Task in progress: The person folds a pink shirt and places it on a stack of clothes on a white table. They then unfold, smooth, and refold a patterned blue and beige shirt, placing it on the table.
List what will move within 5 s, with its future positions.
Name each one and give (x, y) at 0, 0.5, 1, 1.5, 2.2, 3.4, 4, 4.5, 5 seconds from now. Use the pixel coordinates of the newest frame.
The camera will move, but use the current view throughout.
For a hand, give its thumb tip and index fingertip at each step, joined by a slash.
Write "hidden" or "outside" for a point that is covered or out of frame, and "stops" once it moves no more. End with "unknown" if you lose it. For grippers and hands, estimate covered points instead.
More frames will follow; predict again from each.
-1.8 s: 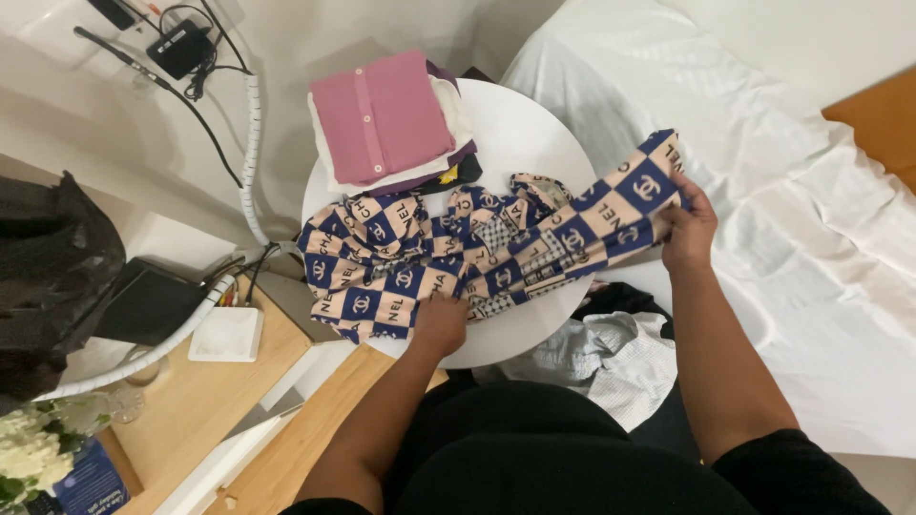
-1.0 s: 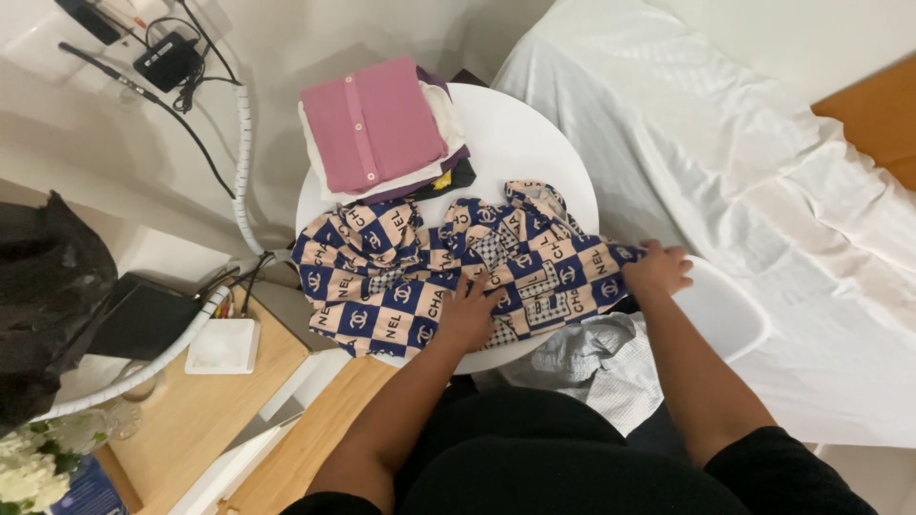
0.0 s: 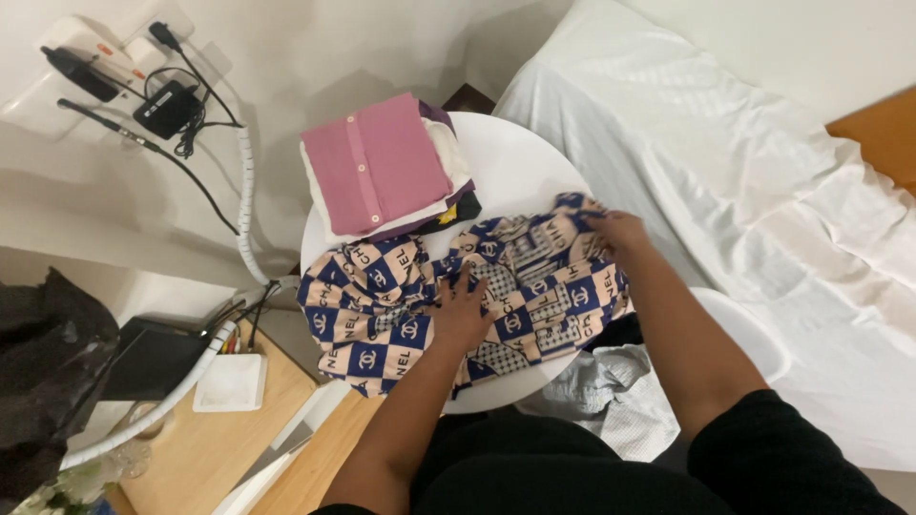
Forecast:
blue and beige patterned shirt: (461, 296) (463, 280) (464, 281) (466, 281) (473, 284) (480, 292) (469, 292) (462, 294) (455, 300)
left hand: (497, 315)/(487, 281) (493, 305)/(476, 264) (501, 323)/(490, 278) (525, 309)/(531, 274) (538, 300)/(532, 298) (492, 346)/(472, 302) (477, 384)/(453, 342) (448, 345)/(419, 317) (423, 288)/(375, 244)
right hand: (588, 218)/(593, 220) (571, 245)/(590, 206) (562, 288)/(549, 262) (569, 276)/(564, 265) (647, 268)/(640, 267) (530, 343)/(535, 287) (498, 380)/(473, 327) (494, 396)/(475, 331) (469, 349)/(466, 326)

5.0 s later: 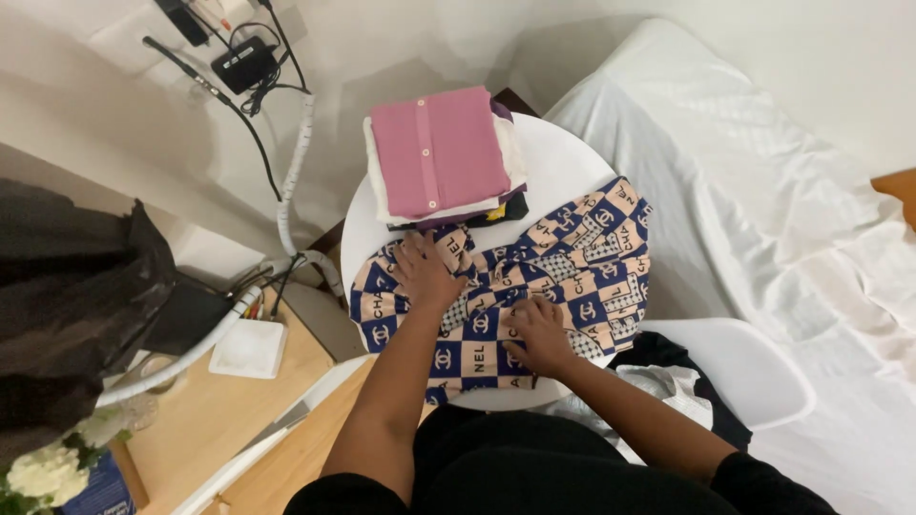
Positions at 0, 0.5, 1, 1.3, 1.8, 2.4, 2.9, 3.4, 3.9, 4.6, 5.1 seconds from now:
blue and beige patterned shirt: (498, 298) (508, 303) (513, 301) (506, 306) (510, 313) (504, 315) (507, 320) (511, 317) (509, 315) (516, 308) (521, 306)
left hand: (467, 281)/(426, 229) (446, 268)/(449, 261) (461, 284)/(459, 261) (466, 258)/(448, 223) (439, 209)/(449, 212) (449, 249)/(445, 228) (383, 243)/(372, 219) (413, 316)/(422, 293) (486, 426)/(494, 340) (499, 336)/(487, 329) (478, 346)/(490, 316)
right hand: (505, 348)/(504, 325) (474, 255)/(482, 236) (469, 253)/(464, 238) (475, 237)/(459, 226) (488, 224)/(479, 193) (475, 246)/(464, 221) (511, 234)/(490, 218) (490, 344)/(475, 344) (504, 398)/(468, 381) (538, 255)/(531, 261) (570, 223)/(560, 221)

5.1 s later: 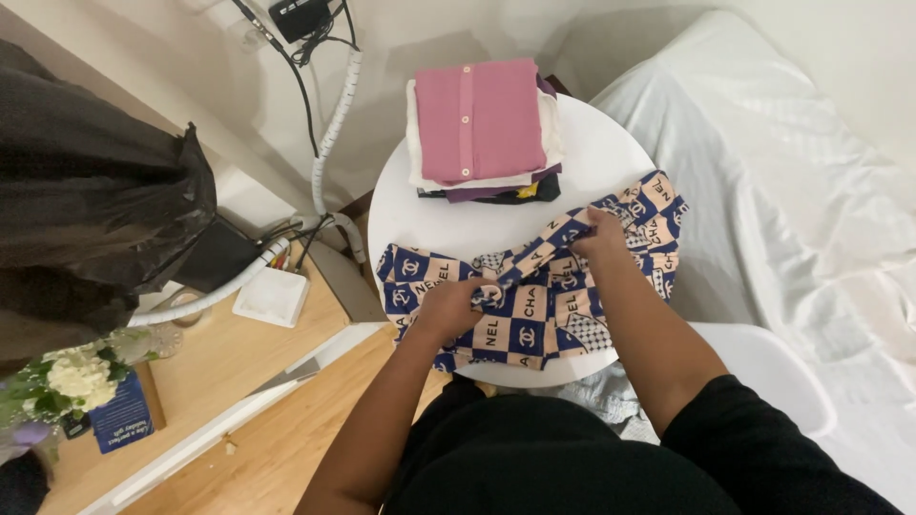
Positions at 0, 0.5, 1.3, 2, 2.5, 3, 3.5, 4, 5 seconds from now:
blue and beige patterned shirt: (528, 285) (530, 293) (526, 293) (516, 293) (509, 291) (499, 287) (477, 274) (498, 274) (511, 270)
left hand: (479, 316)/(494, 287) (480, 328)/(497, 308) (412, 272)/(398, 259) (380, 265)/(375, 259) (418, 286)/(361, 263) (390, 280)/(375, 281) (305, 253)/(295, 261) (523, 298)/(532, 285) (536, 292)/(534, 270)
right hand: (588, 209)/(579, 206) (649, 247)/(641, 236) (483, 360)/(470, 312) (488, 358)/(478, 307) (498, 354)/(514, 298) (500, 338)/(509, 288) (496, 336)/(494, 286) (562, 253)/(557, 253) (625, 212)/(622, 216)

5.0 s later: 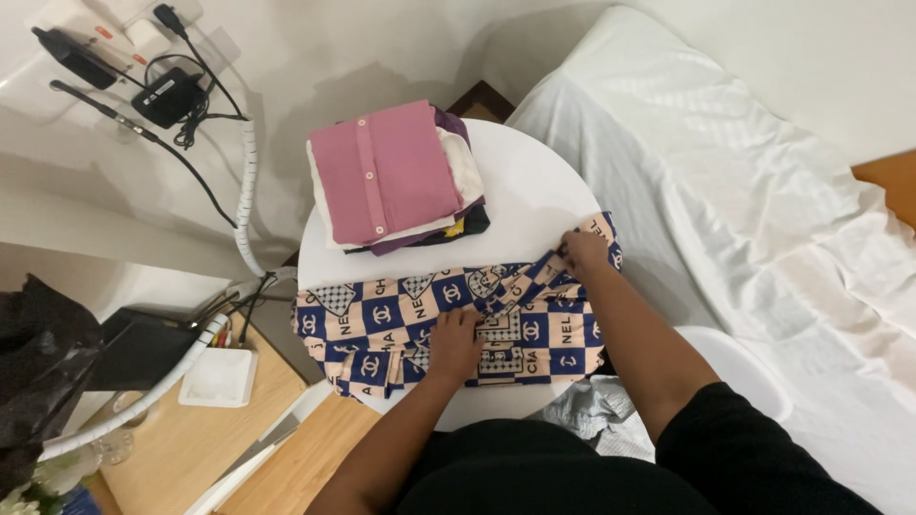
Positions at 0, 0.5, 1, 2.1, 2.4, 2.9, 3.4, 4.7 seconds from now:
blue and beige patterned shirt: (458, 319) (461, 323) (454, 325) (476, 319) (478, 321) (466, 323) (467, 320) (469, 310)
left hand: (483, 342)/(478, 318) (478, 333)/(474, 320) (475, 332)/(472, 322) (439, 334)/(448, 322) (429, 346)/(437, 336) (433, 366)/(437, 341) (458, 332)/(449, 313) (463, 299)/(450, 276)
right hand: (564, 236)/(562, 240) (603, 266)/(590, 256) (596, 252)/(607, 246) (662, 299)/(650, 282) (670, 305)/(657, 285) (648, 313)/(672, 302) (635, 266)/(630, 255) (647, 247)/(664, 243)

